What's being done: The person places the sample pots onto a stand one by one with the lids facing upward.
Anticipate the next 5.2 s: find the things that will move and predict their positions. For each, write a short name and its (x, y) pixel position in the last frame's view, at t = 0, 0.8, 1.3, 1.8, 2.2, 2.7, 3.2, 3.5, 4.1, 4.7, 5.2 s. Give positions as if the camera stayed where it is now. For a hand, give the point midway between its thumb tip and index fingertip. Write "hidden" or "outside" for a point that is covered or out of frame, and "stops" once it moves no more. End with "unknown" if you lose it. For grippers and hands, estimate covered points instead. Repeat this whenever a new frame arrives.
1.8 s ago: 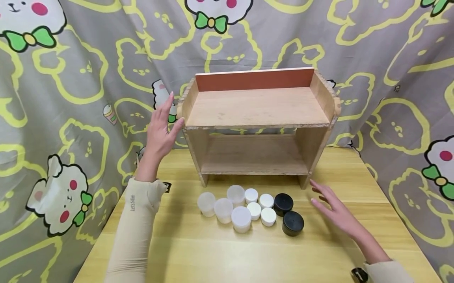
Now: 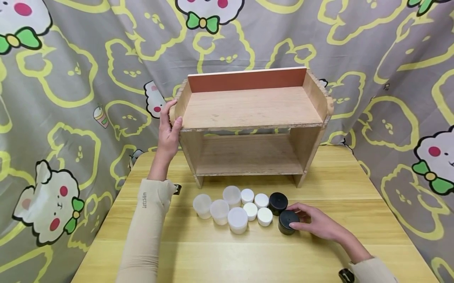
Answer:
black sample pot: (288, 222) (288, 221) (291, 219) (292, 207) (294, 192) (290, 161) (283, 138) (275, 131) (258, 111) (233, 97) (213, 90)
right hand: (290, 219) (290, 222) (291, 218) (296, 206) (297, 190) (295, 158) (287, 136) (278, 128) (260, 106) (232, 90) (211, 82)

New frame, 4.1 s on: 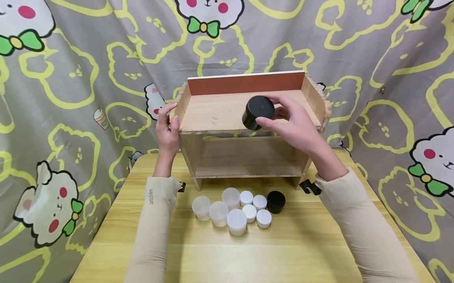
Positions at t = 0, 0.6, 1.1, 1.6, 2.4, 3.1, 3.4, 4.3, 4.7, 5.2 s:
black sample pot: (258, 112) (233, 99) (213, 92) (205, 93) stops
right hand: (260, 107) (232, 92) (212, 84) (204, 85) (205, 81) (207, 81) (208, 83) (210, 84) (210, 84) (210, 79)

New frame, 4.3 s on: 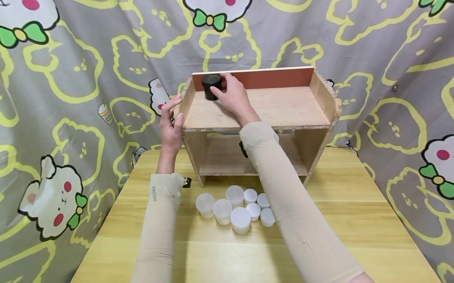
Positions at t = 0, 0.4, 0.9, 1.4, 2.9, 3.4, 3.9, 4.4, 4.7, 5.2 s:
right hand: (216, 80) (216, 80) (216, 75) (233, 87) (282, 181) (282, 191) (279, 197) (280, 196) (282, 193) (282, 191)

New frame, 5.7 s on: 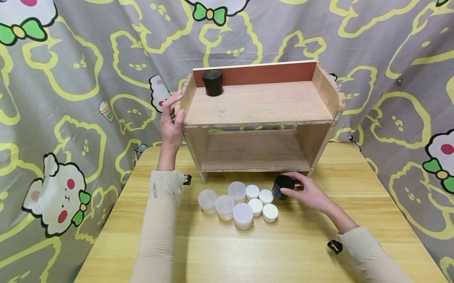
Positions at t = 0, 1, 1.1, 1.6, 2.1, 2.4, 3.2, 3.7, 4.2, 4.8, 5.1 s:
black sample pot: (283, 187) (279, 176) (279, 174) (272, 163) (261, 146) (249, 132) (228, 99) (218, 90) (212, 90) stops
right hand: (284, 184) (279, 174) (279, 172) (272, 160) (260, 144) (248, 129) (226, 91) (215, 83) (210, 83) stops

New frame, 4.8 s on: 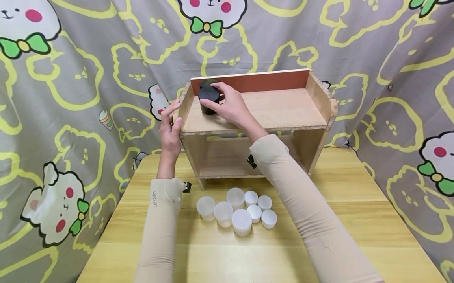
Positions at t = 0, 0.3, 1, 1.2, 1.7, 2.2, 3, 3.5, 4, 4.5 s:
right hand: (205, 92) (206, 91) (207, 93) (207, 94) (207, 93) (209, 93) (233, 126) (240, 163) (258, 188) (265, 198)

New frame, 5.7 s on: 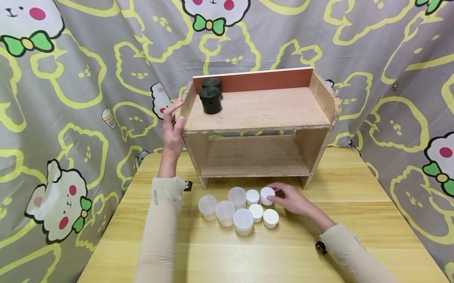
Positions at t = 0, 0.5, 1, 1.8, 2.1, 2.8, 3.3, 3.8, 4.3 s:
small white sample pot: (267, 196) (265, 189) (263, 183) (261, 167) (260, 154) (246, 120) (241, 91) (237, 82) (237, 82)
right hand: (268, 194) (266, 188) (264, 182) (262, 166) (261, 154) (246, 117) (240, 85) (237, 75) (237, 77)

